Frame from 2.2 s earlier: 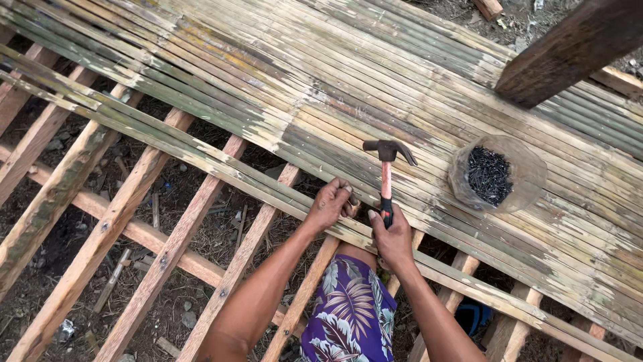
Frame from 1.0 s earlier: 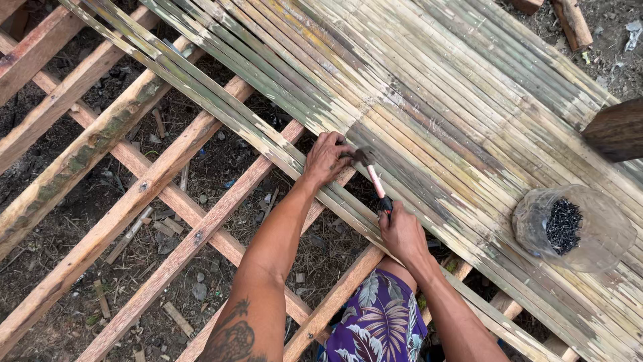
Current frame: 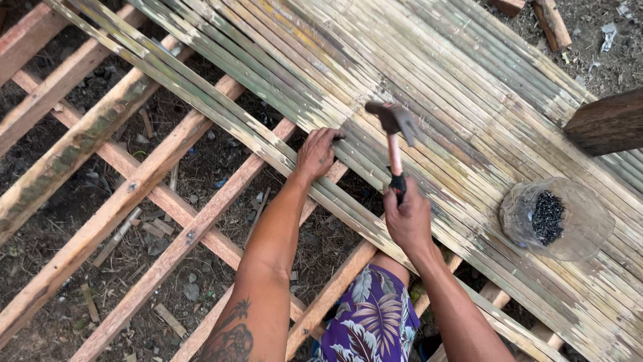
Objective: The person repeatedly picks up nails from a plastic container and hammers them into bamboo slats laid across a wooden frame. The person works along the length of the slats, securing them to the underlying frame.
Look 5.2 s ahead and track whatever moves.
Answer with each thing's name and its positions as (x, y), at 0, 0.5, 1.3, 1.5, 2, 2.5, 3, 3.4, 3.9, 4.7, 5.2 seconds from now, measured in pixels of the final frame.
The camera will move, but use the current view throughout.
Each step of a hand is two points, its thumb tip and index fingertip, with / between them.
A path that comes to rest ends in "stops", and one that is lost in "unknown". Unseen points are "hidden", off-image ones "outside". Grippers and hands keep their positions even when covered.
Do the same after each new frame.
claw hammer: (395, 154) (379, 180) (359, 159) (334, 127) (331, 115) (331, 118) (333, 117) (329, 128) (356, 135) (540, 350) (519, 355)
long pale bamboo slat: (378, 226) (378, 226) (378, 226) (378, 226) (378, 226) (378, 226) (378, 226) (378, 226) (378, 226) (378, 226) (371, 245)
long greenish bamboo slat: (374, 232) (374, 232) (374, 232) (374, 232) (374, 232) (374, 232) (374, 232) (374, 232) (374, 232) (374, 232) (374, 264)
long greenish bamboo slat: (371, 237) (371, 237) (371, 237) (371, 237) (371, 237) (371, 237) (371, 237) (371, 237) (371, 237) (371, 237) (367, 271)
left hand: (328, 151)/(340, 138) (345, 174)/(352, 155) (297, 114)/(293, 111) (300, 110)/(300, 107) (302, 112)/(302, 110) (296, 121)/(290, 97) (295, 126)/(285, 96) (294, 126)/(288, 96) (291, 125)/(287, 101) (493, 340)/(506, 328) (480, 332)/(494, 320)
right hand: (392, 196)/(397, 201) (380, 207)/(387, 208) (360, 184)/(367, 186) (346, 159)/(350, 160) (336, 137)/(338, 142) (337, 144)/(335, 148) (338, 139)/(338, 148) (336, 150)/(343, 158) (362, 161)/(369, 167) outside outside

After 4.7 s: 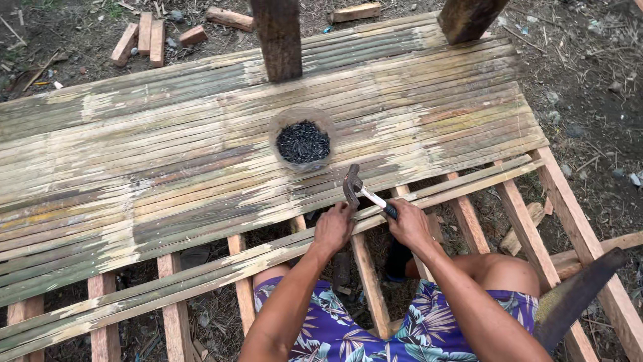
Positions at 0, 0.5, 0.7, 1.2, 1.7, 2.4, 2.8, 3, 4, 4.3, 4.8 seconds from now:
claw hammer: (372, 197) (376, 210) (376, 214) (389, 203) (408, 181) (398, 187) (405, 183) (406, 183) (400, 174) (378, 174) (387, 177)
long pale bamboo slat: (239, 257) (233, 260) (234, 259) (242, 251) (247, 253) (248, 222) (252, 230) (251, 230) (248, 230) (436, 161) (436, 161)
long greenish bamboo slat: (240, 266) (237, 272) (241, 272) (252, 267) (264, 261) (290, 222) stops
long greenish bamboo slat: (241, 275) (239, 281) (243, 283) (252, 274) (263, 267) (283, 237) stops
left hand: (352, 221)/(352, 206) (342, 226)/(343, 210) (344, 224)/(345, 205) (351, 244)/(347, 233) (351, 223)/(350, 216) (349, 198)/(352, 189) (355, 207)/(358, 197) (356, 205)/(359, 194) (351, 172)/(349, 164) (319, 155)/(313, 151) (337, 144)/(337, 141)
right hand: (385, 214)/(387, 202) (393, 228)/(392, 211) (402, 235)/(393, 214) (411, 223)/(403, 204) (415, 197)/(421, 188) (405, 198)/(407, 183) (420, 201)/(417, 182) (421, 199)/(420, 184) (410, 189)/(411, 178) (379, 196)/(382, 186) (384, 196)/(391, 185)

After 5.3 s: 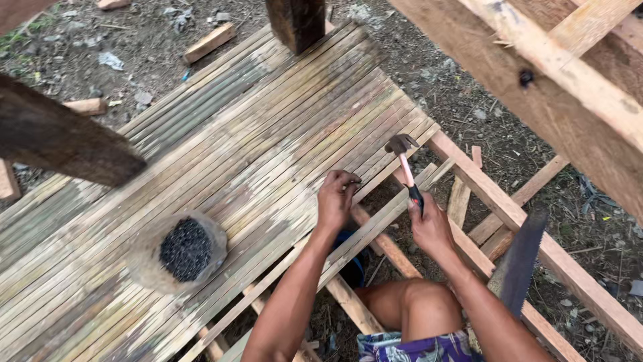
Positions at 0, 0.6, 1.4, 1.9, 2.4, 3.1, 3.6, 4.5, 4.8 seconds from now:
claw hammer: (407, 171) (456, 160) (456, 160) (467, 154) (459, 150) (443, 143) (317, 222) (322, 231) (405, 196)
left hand: (355, 184)/(358, 179) (422, 140)/(420, 136) (406, 158)/(405, 150) (407, 159)/(406, 152) (406, 160)/(407, 151) (397, 167)/(402, 151) (238, 241)/(239, 233) (227, 224)/(225, 214) (356, 185)/(357, 179)
right hand: (412, 202)/(416, 194) (456, 191)/(460, 186) (457, 188)/(456, 191) (462, 182)/(462, 182) (456, 171)/(455, 167) (446, 171)/(448, 174) (326, 248)/(334, 255) (331, 262)/(340, 268) (413, 228)/(415, 225)

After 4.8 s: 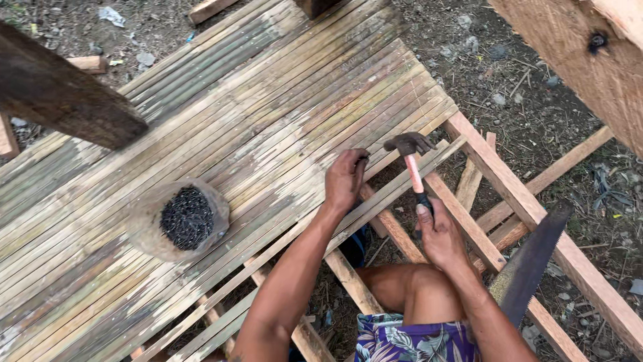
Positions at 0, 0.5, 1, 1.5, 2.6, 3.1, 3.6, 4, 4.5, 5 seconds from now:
claw hammer: (414, 174) (447, 169) (423, 157) (457, 154) (309, 212) (287, 224) (368, 199) (397, 194) (410, 189) (396, 176)
left hand: (365, 159)/(366, 153) (397, 146)/(394, 141) (385, 147)/(392, 122) (365, 163)/(371, 135) (202, 206)/(200, 199) (203, 211)/(202, 213) (302, 182)/(302, 175) (357, 176)/(354, 169) (350, 195)/(340, 163) (347, 195)/(339, 167)
right hand: (420, 207)/(421, 204) (446, 190)/(446, 189) (437, 185)/(438, 188) (456, 187)/(452, 191) (320, 241)/(330, 240) (297, 254)/(309, 252) (367, 232)/(370, 234) (393, 231)/(395, 231) (408, 225)/(408, 229) (391, 216)/(390, 217)

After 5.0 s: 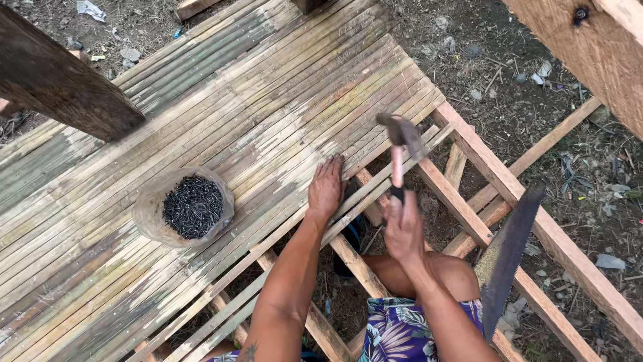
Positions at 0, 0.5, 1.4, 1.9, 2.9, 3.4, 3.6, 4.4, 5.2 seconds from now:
claw hammer: (398, 165) (465, 187) (332, 208) (294, 220) (327, 224) (322, 232) (343, 220) (327, 218) (332, 226)
left hand: (348, 186)/(340, 159) (347, 187)/(339, 159) (251, 201)/(251, 192) (209, 208)/(209, 206) (289, 213)/(287, 207) (300, 217)/(295, 208) (273, 226)/(278, 196) (284, 242)/(275, 203) (211, 215)/(206, 206)
right hand: (394, 202)/(392, 204) (424, 220)/(420, 211) (340, 234)/(348, 233) (305, 245)/(314, 249) (335, 254)/(342, 252) (335, 259)/(340, 265) (353, 255)/(354, 260) (338, 246)/(340, 251) (337, 254)/(344, 254)

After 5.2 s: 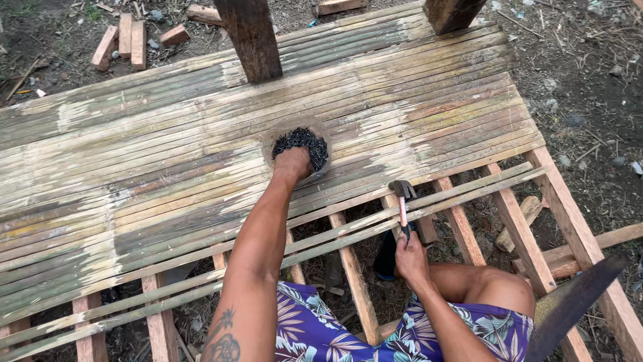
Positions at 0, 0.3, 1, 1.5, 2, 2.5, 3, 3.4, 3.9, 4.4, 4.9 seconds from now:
claw hammer: (403, 211) (402, 211) (366, 223) (354, 217) (351, 219) (360, 210) (357, 207) (353, 203) (352, 201) (338, 215) (309, 221)
left hand: (307, 167)/(304, 159) (307, 162)/(303, 158) (333, 208)/(332, 202) (330, 209)/(328, 196) (321, 212)/(315, 189) (322, 211)/(314, 188) (321, 200)/(318, 183) (313, 154)/(314, 155) (310, 148)/(311, 152) (270, 177)/(269, 169) (284, 217)/(283, 211)
right hand: (401, 235)/(405, 239) (401, 235)/(404, 239) (375, 248)/(378, 253) (366, 243)/(367, 248) (365, 241)/(366, 243) (367, 234)/(369, 238) (366, 226)/(369, 231) (364, 223)/(367, 228) (362, 223)/(365, 231) (353, 237)/(354, 242) (325, 244)/(331, 245)

